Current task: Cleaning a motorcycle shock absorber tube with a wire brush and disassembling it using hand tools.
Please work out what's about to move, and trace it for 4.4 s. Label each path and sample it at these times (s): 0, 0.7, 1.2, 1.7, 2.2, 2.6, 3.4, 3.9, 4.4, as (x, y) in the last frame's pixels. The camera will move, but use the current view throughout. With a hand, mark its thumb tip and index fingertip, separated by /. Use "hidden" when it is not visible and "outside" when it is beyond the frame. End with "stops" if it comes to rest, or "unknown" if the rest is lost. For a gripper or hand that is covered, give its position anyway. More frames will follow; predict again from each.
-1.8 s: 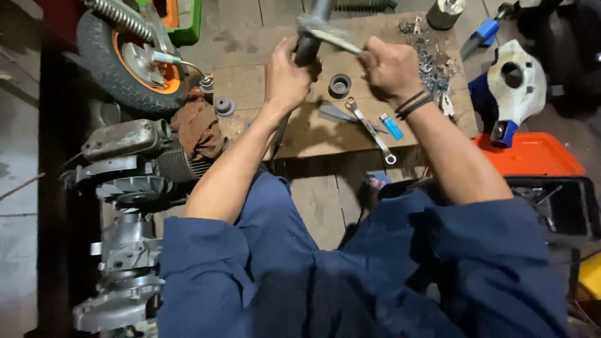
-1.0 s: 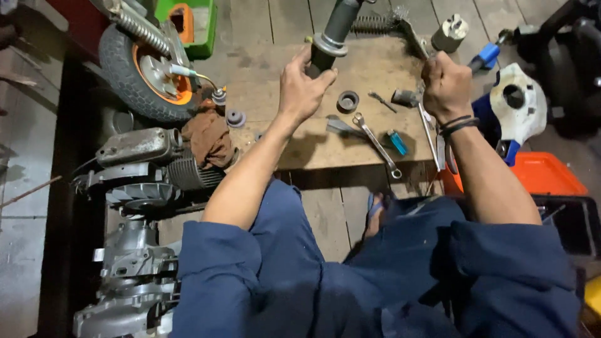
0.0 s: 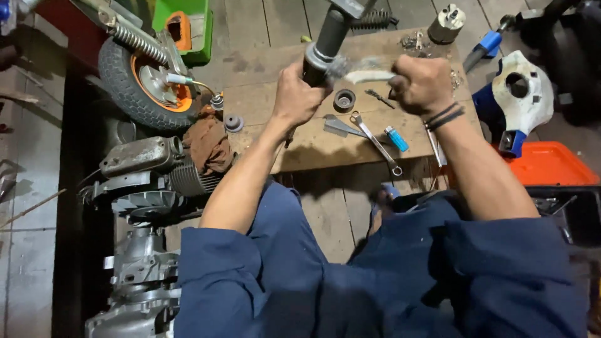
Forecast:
grey shock absorber tube: (316, 68) (289, 83) (270, 109) (257, 114) (234, 110) (179, 113) (155, 121) (184, 97) (216, 85)
wire brush with red handle: (374, 75) (424, 76) (402, 120) (396, 124) stops
dark rubber bump stop: (255, 142) (255, 142) (255, 142) (255, 142) (255, 142) (255, 142) (280, 110) (298, 117) (313, 98)
left hand: (331, 83)/(327, 69) (302, 93)/(295, 85) (278, 121)/(266, 115) (268, 127)/(258, 118) (247, 115)/(222, 99) (175, 96)/(177, 97) (129, 108)/(154, 106) (157, 78)/(179, 84) (192, 68)/(215, 74)
right hand: (392, 81)/(401, 83) (426, 93)/(440, 101) (421, 138)/(430, 132) (423, 124)/(423, 130) (388, 114)/(382, 114) (322, 147)/(329, 137) (285, 120)/(284, 100) (299, 132)/(308, 103) (308, 110)/(325, 87)

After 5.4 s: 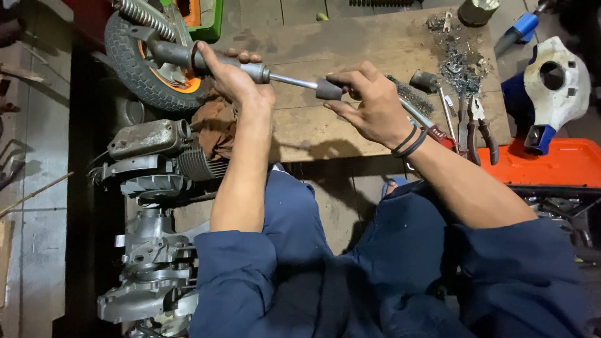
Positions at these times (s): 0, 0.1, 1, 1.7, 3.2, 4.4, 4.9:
grey shock absorber tube: (225, 66) (235, 61) (276, 62) (265, 91) (261, 94) stops
dark rubber bump stop: (329, 90) (321, 91) (269, 131) (263, 152) hidden hidden hidden
round metal cup: (361, 85) (361, 85) (361, 85) (361, 85) (362, 90) (326, 96) (329, 101)
left hand: (203, 43)/(227, 55) (213, 40)/(235, 51) (288, 65)/(277, 63) (273, 98)/(263, 97) (353, 91)/(369, 79) (336, 120)/(327, 70) (342, 125)/(333, 77)
right hand: (327, 102)/(332, 74) (319, 103)/(327, 75) (328, 119)/(330, 96) (339, 113)/(346, 95) (458, 118)/(464, 115) (466, 89)/(467, 98) (448, 100)/(460, 101)

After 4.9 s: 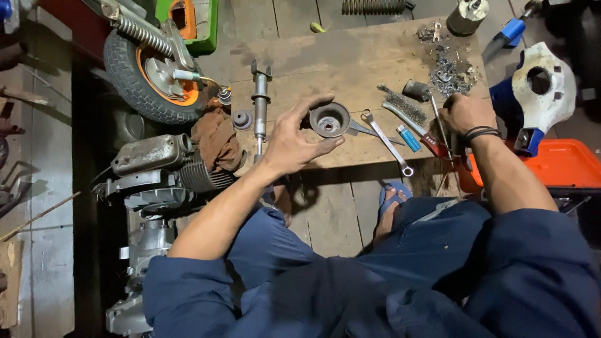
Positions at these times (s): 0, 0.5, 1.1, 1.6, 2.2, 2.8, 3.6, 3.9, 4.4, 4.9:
round metal cup: (329, 119) (328, 121) (326, 113) (316, 110) (321, 108) (324, 110) (322, 108) (316, 104) (305, 97) (313, 101)
left hand: (342, 141)/(332, 96) (339, 137)/(315, 106) (336, 132)/(317, 94) (323, 127)/(306, 91) (326, 123)/(313, 94) (330, 123)/(310, 84) (327, 121)/(312, 89) (322, 112)/(306, 87) (315, 103)/(292, 75) (321, 110)/(299, 74)
right hand: (442, 107)/(453, 108) (441, 106)/(449, 110) (444, 101)/(449, 101) (437, 109)/(446, 96) (443, 108)/(448, 98) (447, 106)/(445, 100) stops

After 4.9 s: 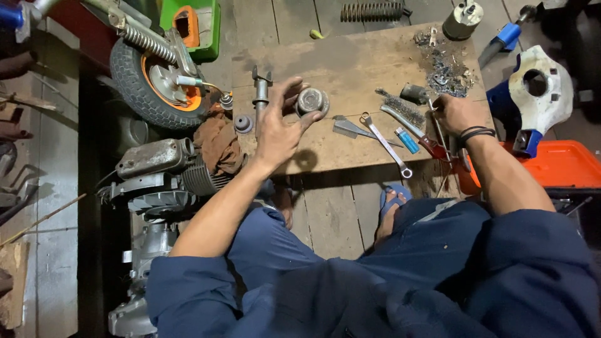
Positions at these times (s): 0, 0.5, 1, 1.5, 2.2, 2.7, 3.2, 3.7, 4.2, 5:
round metal cup: (312, 102) (333, 101) (330, 99) (334, 96) (318, 95) (325, 102) (324, 101) (322, 98) (323, 99) (322, 92)
small thin metal scraper: (383, 93) (388, 91) (351, 80) (352, 81) (356, 89) (345, 105) (349, 102) (347, 97) (342, 103) (345, 94)
left hand: (321, 113)/(299, 78) (341, 113)/(329, 78) (348, 108)/(326, 63) (359, 110)/(341, 75) (338, 105)/(328, 84) (339, 117)/(333, 93) (341, 112)/(334, 92) (337, 109)/(331, 90) (337, 113)/(331, 92) (338, 103)/(326, 82)
right hand: (440, 119)/(443, 106) (393, 80)/(393, 77) (352, 81)/(355, 71) (353, 78)/(353, 70) (353, 89)/(354, 77) (341, 104)/(342, 95) (344, 100)/(347, 92) (345, 98)/(348, 91) (337, 103)/(344, 98) (344, 92)/(345, 84)

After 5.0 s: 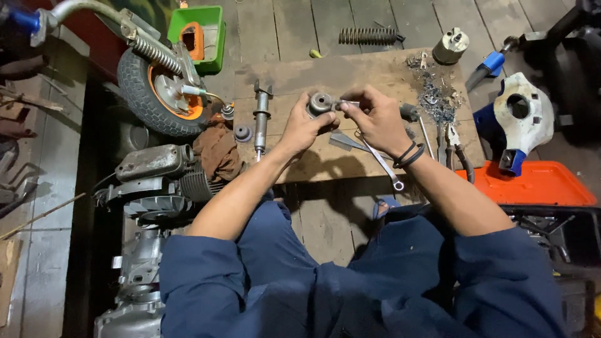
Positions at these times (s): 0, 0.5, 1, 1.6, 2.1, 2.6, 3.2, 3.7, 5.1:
small thin metal scraper: (342, 104) (339, 109) (338, 111) (339, 110) (337, 108) (338, 112) (337, 114) (337, 116) (340, 110)
right hand: (341, 104)/(342, 96) (339, 110)/(342, 107) (337, 111)/(343, 112) (338, 112)/(343, 110) (338, 113)/(342, 109) (339, 114)/(346, 113) stops

